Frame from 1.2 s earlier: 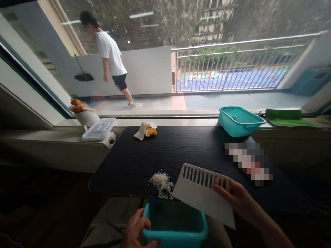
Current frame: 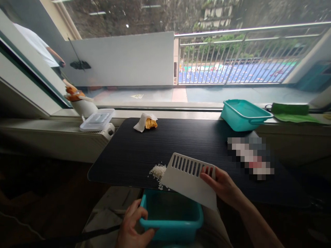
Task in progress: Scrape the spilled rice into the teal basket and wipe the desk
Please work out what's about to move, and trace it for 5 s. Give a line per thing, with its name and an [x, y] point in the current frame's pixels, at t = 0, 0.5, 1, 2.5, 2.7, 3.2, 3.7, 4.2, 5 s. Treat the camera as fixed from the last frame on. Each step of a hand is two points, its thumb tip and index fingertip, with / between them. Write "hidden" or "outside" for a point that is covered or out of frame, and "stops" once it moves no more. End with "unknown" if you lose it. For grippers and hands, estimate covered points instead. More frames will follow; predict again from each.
white slotted scraper: [190, 179] [189, 182] [194, 183] [200, 180] [198, 175] [197, 181] [209, 182] [196, 182] [190, 183]
right hand: [201, 176]/[201, 179] [200, 176]/[200, 179] [204, 177]/[205, 180] [211, 174]/[211, 176] [208, 171]/[209, 174] [208, 175]/[207, 177] [219, 178]/[220, 180] [207, 174]/[207, 176] [200, 175]/[200, 177]

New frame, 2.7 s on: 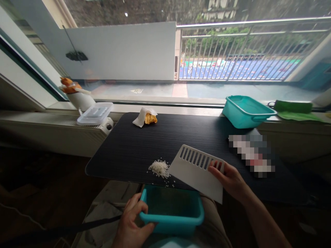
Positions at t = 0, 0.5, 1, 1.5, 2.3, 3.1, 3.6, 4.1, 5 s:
white slotted scraper: [198, 172] [197, 177] [208, 178] [196, 178] [190, 179] [185, 177] [182, 168] [184, 168] [188, 174]
small teal basket: [171, 210] [172, 211] [173, 210] [171, 210] [170, 210] [167, 210] [164, 208] [164, 208] [168, 209]
left hand: [147, 219]/[145, 220] [147, 219]/[145, 220] [148, 219]/[146, 220] [146, 219]/[144, 219] [145, 220]/[143, 219] [143, 220]/[141, 221] [141, 217]/[138, 219] [140, 218]/[138, 218] [143, 218]/[141, 219]
right hand: [208, 168]/[208, 170] [208, 171]/[207, 173] [219, 174]/[220, 176] [207, 171]/[206, 172] [200, 171]/[199, 173] [195, 170]/[194, 172] [192, 164]/[193, 166] [193, 164]/[194, 166] [198, 168]/[199, 170]

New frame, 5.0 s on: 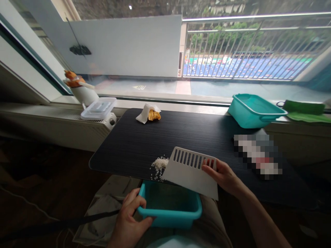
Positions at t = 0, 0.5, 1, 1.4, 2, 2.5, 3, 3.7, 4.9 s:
white slotted scraper: [191, 172] [196, 168] [190, 166] [201, 167] [197, 178] [201, 168] [199, 169] [203, 165] [197, 176]
right hand: [202, 166]/[202, 168] [207, 162]/[208, 165] [200, 160]/[201, 163] [211, 163]/[211, 165] [208, 170]/[208, 173] [212, 162]/[212, 166] [210, 165]/[212, 168] [212, 163]/[214, 165] [206, 167]/[207, 171]

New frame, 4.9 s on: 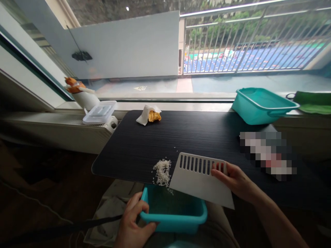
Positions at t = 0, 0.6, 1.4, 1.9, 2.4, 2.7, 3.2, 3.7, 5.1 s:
white slotted scraper: [201, 178] [205, 147] [199, 175] [197, 170] [199, 156] [197, 164] [199, 173] [196, 156] [197, 164]
right hand: [211, 169]/[211, 173] [215, 145]/[218, 149] [210, 169]/[212, 172] [208, 165]/[209, 168] [209, 153]/[212, 157] [207, 159]/[210, 163] [210, 168]/[211, 171] [207, 152]/[209, 154] [207, 159]/[210, 162]

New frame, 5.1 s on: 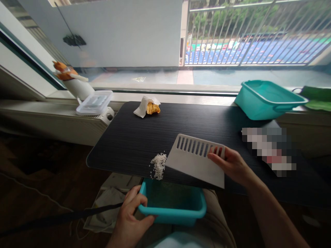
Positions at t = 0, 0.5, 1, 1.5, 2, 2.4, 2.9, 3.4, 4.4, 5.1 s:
white slotted scraper: [196, 159] [193, 149] [192, 159] [192, 167] [194, 163] [191, 146] [189, 163] [193, 162] [190, 164] [189, 146]
right hand: [207, 154]/[210, 157] [203, 144]/[208, 148] [202, 154]/[205, 157] [203, 160]/[204, 163] [204, 156]/[207, 159] [201, 142]/[205, 144] [200, 158]/[203, 161] [203, 155]/[206, 158] [201, 158]/[203, 162] [199, 143]/[203, 145]

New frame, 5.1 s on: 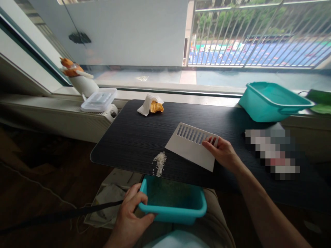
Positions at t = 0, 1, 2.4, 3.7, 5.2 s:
white slotted scraper: [192, 145] [193, 162] [193, 163] [189, 166] [189, 164]
right hand: [202, 142]/[206, 145] [204, 158]/[206, 161] [204, 158]/[206, 160] [200, 160]/[200, 162] [200, 158]/[200, 160]

